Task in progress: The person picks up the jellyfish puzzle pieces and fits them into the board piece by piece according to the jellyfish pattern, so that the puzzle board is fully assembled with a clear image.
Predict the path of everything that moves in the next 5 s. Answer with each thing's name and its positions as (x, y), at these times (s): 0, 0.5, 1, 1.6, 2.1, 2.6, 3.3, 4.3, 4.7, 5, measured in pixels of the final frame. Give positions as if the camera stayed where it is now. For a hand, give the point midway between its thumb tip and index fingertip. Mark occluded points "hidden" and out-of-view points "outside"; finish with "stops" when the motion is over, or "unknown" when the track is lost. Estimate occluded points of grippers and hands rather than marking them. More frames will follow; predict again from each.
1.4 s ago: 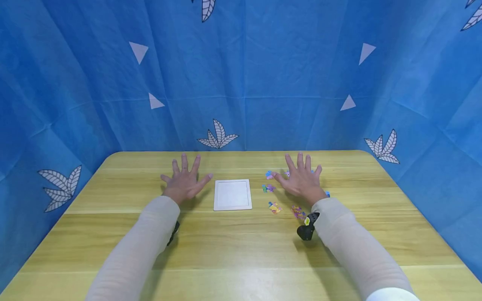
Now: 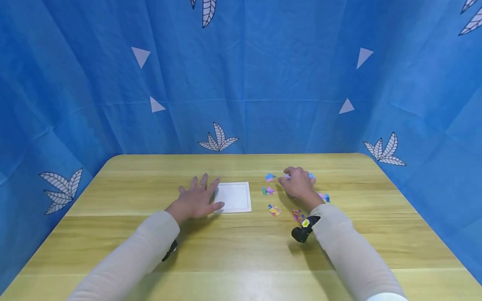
blue and pink corner puzzle piece: (270, 177) (270, 177) (270, 177) (270, 177) (270, 177) (269, 176) (268, 175) (247, 179) (236, 183) (231, 185)
left hand: (223, 190) (230, 207) (232, 222) unknown
right hand: (282, 174) (279, 175) (278, 175) (274, 176) (272, 176) (270, 176) (270, 174) (249, 177) (239, 181) (234, 183)

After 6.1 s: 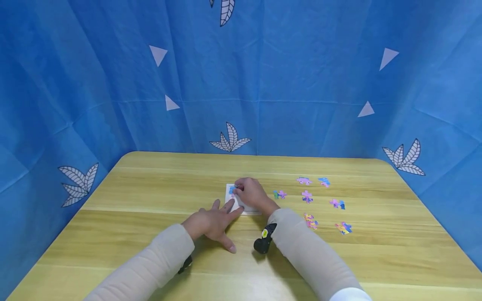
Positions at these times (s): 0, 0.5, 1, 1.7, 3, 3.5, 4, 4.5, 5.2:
right hand: (236, 187) (234, 187) (234, 186) (238, 182) (267, 179) (276, 178) (296, 177) (306, 180) (306, 180)

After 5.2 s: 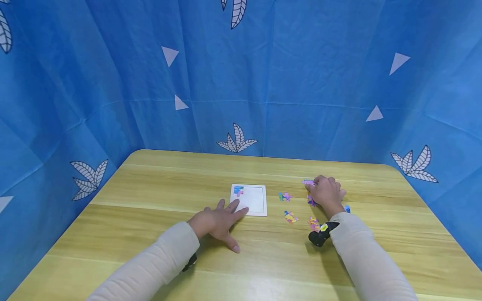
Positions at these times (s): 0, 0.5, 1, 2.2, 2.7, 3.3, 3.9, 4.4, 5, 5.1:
pink edge puzzle piece: (309, 182) (308, 183) (308, 183) (310, 185) (311, 184) (301, 181) (289, 181) (277, 183) (262, 188) (260, 188)
right hand: (312, 183) (310, 182) (310, 182) (309, 184) (309, 182) (299, 178) (289, 178) (278, 180) (267, 183) (265, 183)

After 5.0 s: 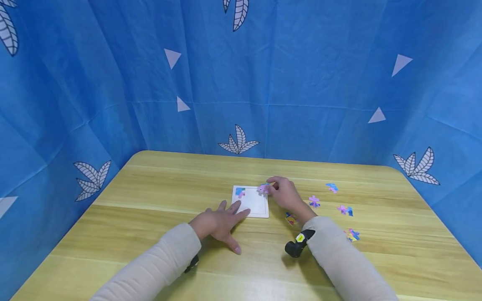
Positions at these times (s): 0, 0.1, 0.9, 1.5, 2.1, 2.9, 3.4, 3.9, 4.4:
pink edge puzzle piece: (264, 189) (261, 190) (249, 191) stops
right hand: (268, 184) (267, 184) (254, 186) (254, 188) (253, 187) (253, 185) (253, 185) (253, 182) (254, 180)

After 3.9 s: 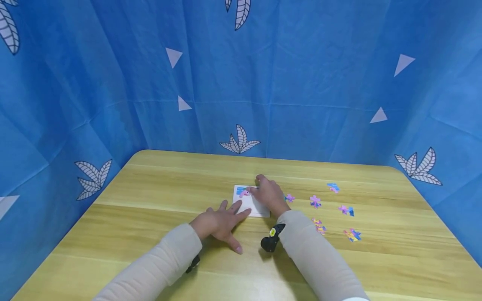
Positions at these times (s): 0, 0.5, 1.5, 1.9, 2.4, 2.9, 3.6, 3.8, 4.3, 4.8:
blue and pink corner puzzle piece: (333, 187) (333, 187) (333, 187) (333, 187) (333, 187) (333, 187) (332, 186) (332, 185) (331, 184) (321, 180)
right hand: (254, 182) (255, 180) (293, 175) (320, 179) (333, 184) (334, 187) (334, 185) (335, 185) (333, 179) (322, 176)

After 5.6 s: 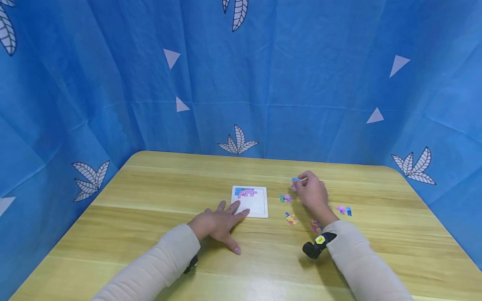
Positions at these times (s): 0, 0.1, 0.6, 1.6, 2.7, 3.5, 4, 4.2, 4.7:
blue and pink corner puzzle piece: (297, 182) (294, 182) (284, 184) (264, 191) (259, 192) stops
right hand: (297, 179) (295, 180) (285, 181) (265, 187) (260, 188) (263, 187) (265, 184) (269, 180) (282, 181)

